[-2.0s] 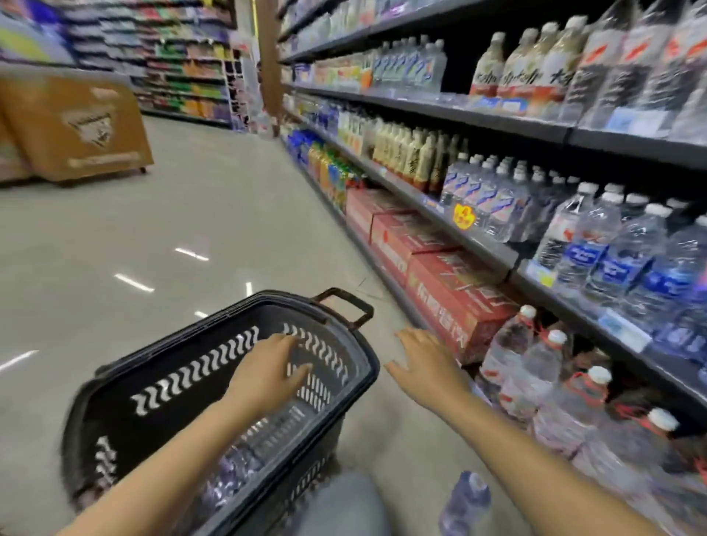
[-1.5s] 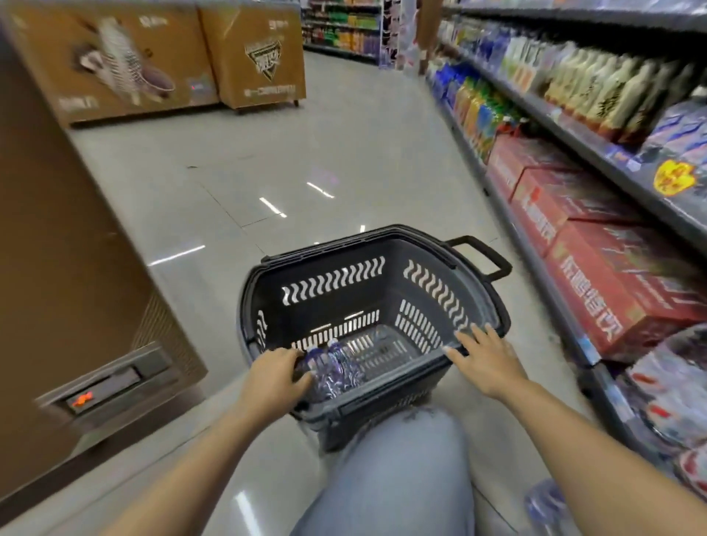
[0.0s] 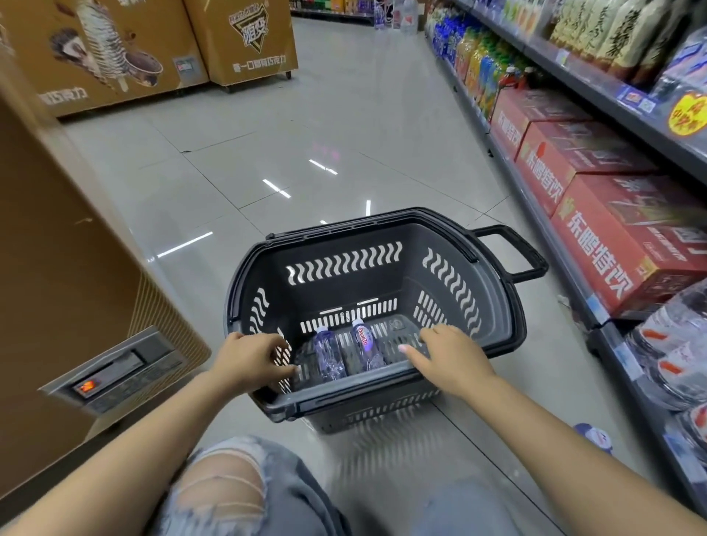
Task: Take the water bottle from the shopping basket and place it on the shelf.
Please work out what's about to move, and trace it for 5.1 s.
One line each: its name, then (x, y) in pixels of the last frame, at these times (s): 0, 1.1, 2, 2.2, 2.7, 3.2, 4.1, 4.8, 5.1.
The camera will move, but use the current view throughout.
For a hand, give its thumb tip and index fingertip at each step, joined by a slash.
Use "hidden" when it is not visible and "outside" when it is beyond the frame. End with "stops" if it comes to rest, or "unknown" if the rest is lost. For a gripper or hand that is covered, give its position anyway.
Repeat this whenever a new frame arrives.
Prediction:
black plastic shopping basket: (373, 315) (369, 330) (369, 330) (369, 330) (369, 330) (369, 330) (369, 330) hidden hidden
purple Ganten water bottle: (329, 356) (334, 356) (337, 350) (339, 321) (370, 236) (539, 190) outside hidden hidden
purple Ganten water bottle: (367, 347) (362, 349) (381, 334) (383, 309) (413, 233) (628, 201) hidden hidden hidden
left hand: (304, 363)/(288, 347) (342, 356)/(326, 360) (348, 353)/(326, 350) (350, 330)/(327, 322) (387, 260)/(363, 233) (548, 255)/(518, 202) outside unknown
right hand: (405, 344)/(425, 348) (357, 340)/(371, 331) (376, 339)/(386, 328) (382, 316)/(388, 308) (403, 244)/(418, 230) (572, 237)/(618, 198) unknown

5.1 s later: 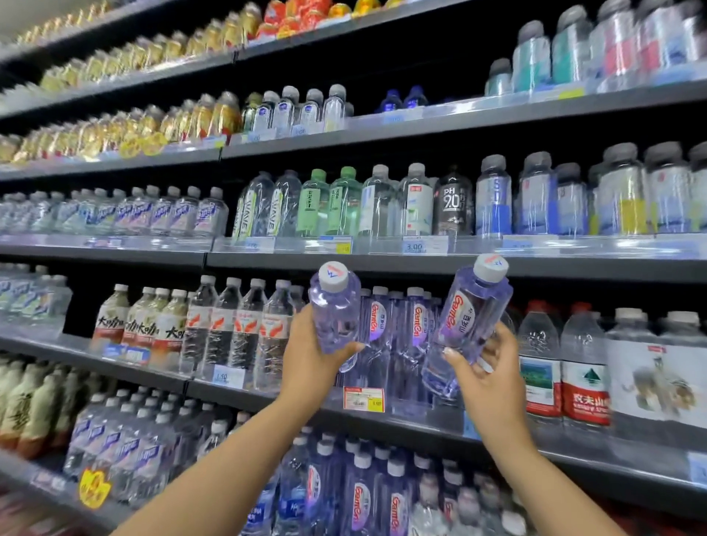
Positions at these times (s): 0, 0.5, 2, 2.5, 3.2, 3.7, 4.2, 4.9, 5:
purple Ganten water bottle: (336, 315) (345, 330) (326, 334) (327, 338) (342, 341) (339, 338) (343, 349) hidden hidden
purple Ganten water bottle: (466, 328) (425, 325) (382, 325) (386, 343) (390, 347) (389, 346) (395, 352) hidden hidden
left hand: (364, 342)/(332, 310) (367, 355)/(337, 328) (343, 355)/(312, 348) (336, 365)/(310, 344) (345, 366)/(326, 353) (343, 367)/(330, 354) (289, 497)/(273, 461) unknown
right hand: (445, 351)/(479, 320) (414, 351)/(437, 316) (377, 340)/(404, 314) (382, 353)/(410, 327) (384, 354)/(426, 326) (390, 358)/(414, 336) (323, 473)/(330, 427) outside outside

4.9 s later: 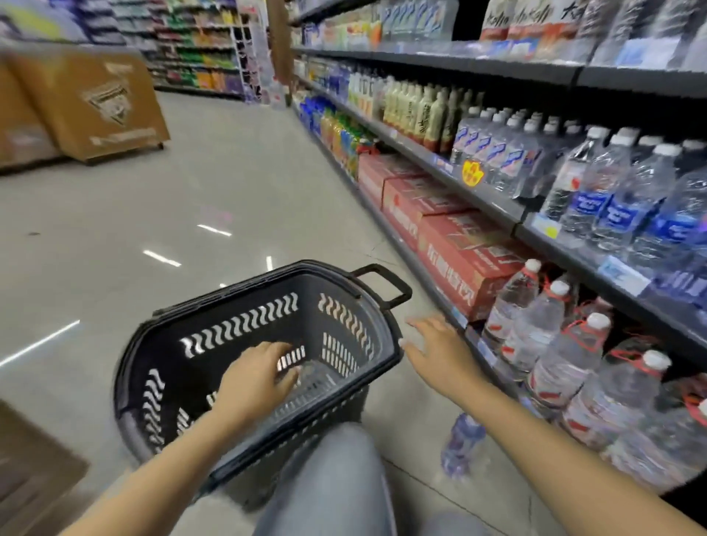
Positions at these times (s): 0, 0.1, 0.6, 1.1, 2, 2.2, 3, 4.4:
purple Ganten water bottle: (463, 442) (463, 442) (463, 442) (463, 442) (471, 438) (485, 428) (482, 430) outside
left hand: (302, 364)/(292, 341) (279, 387)/(268, 365) (305, 372)/(295, 345) (447, 369)/(440, 346) (488, 443)/(480, 417) (506, 435)/(497, 411) (496, 443)/(504, 422) outside
right hand: (402, 338)/(404, 316) (380, 346)/(385, 325) (389, 362)/(390, 339) (507, 394)/(509, 374) (567, 476)/(575, 470) (577, 517)/(587, 513) outside outside

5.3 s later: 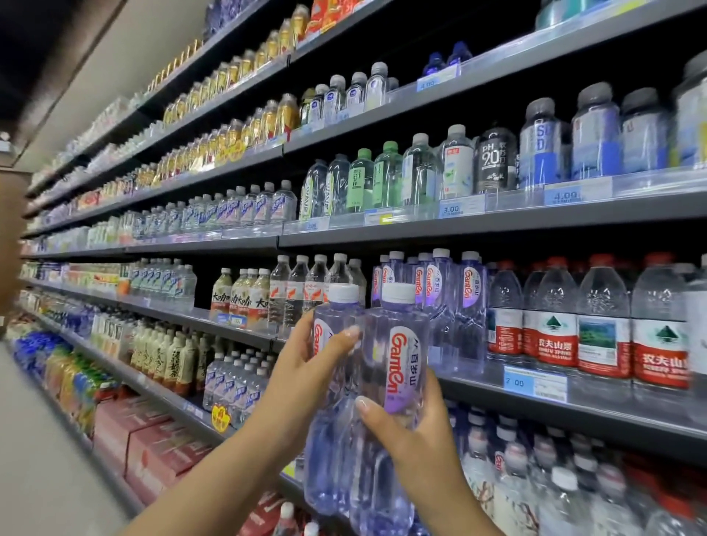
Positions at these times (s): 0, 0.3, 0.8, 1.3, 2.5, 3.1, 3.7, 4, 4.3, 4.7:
purple Ganten water bottle: (440, 307) (440, 307) (440, 307) (440, 307) (440, 307) (440, 307) (413, 297) (411, 298) (413, 299) (417, 302)
purple Ganten water bottle: (335, 398) (355, 377) (344, 291) (356, 288) (364, 301) stops
purple Ganten water bottle: (390, 409) (403, 387) (432, 315) (421, 288) (461, 306) (470, 312) (460, 310) stops
left hand: (359, 334)/(345, 316) (372, 345)/(352, 311) (353, 278)/(335, 250) (364, 274)/(342, 251) (380, 322)/(355, 300) (416, 322)/(398, 297) (445, 331)/(416, 296) (436, 328)/(411, 293) (437, 330)/(412, 297) (437, 331)/(414, 309)
right hand: (346, 405)/(388, 353) (373, 385)/(404, 337) (422, 328)/(451, 306) (410, 305)/(452, 281) (449, 304)/(487, 280) (453, 340)/(502, 300) (444, 339)/(491, 302) stops

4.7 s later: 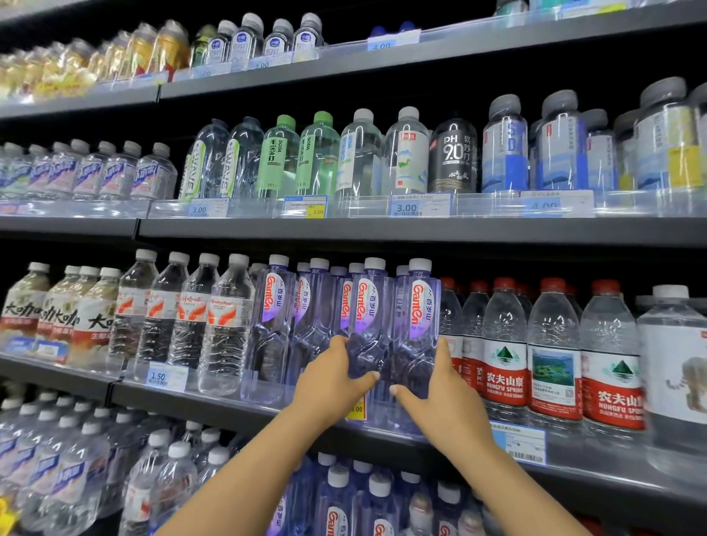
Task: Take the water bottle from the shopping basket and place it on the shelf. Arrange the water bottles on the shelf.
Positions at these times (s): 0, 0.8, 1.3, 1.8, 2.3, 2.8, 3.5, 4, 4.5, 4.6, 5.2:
purple Ganten water bottle: (369, 335) (350, 332) (342, 329) (332, 328) (330, 330) (323, 328) stops
purple Ganten water bottle: (415, 345) (394, 338) (391, 339) (373, 333) (373, 334) (365, 332) stops
left hand: (379, 369)/(346, 337) (356, 366)/(328, 312) (351, 358)/(316, 299) (345, 362)/(307, 316) (339, 368)/(305, 329) (321, 385)/(317, 377) (326, 388)/(329, 380) outside/(249, 469) unknown
right hand: (392, 380)/(445, 330) (370, 374)/(423, 325) (367, 375)/(420, 323) (353, 373)/(394, 345) (363, 367)/(393, 340) (360, 392)/(357, 377) (372, 387)/(366, 388) (309, 511)/(308, 471) outside unknown

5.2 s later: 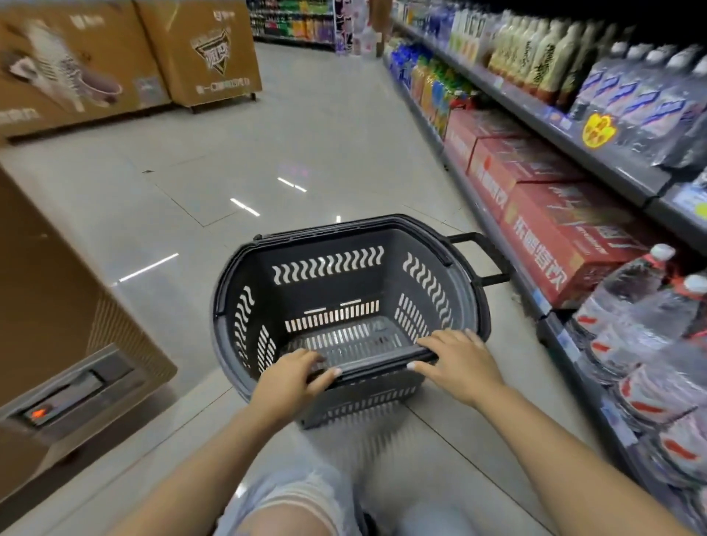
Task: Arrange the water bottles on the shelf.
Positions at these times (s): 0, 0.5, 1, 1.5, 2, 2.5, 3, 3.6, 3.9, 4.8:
black plastic shopping basket: (351, 315) (470, 282) outside outside outside outside outside hidden hidden hidden
left hand: (341, 369)/(325, 359) (442, 336)/(418, 345) (657, 108)/(616, 138) unknown
right hand: (407, 360)/(416, 339) (515, 352)/(524, 333) outside unknown

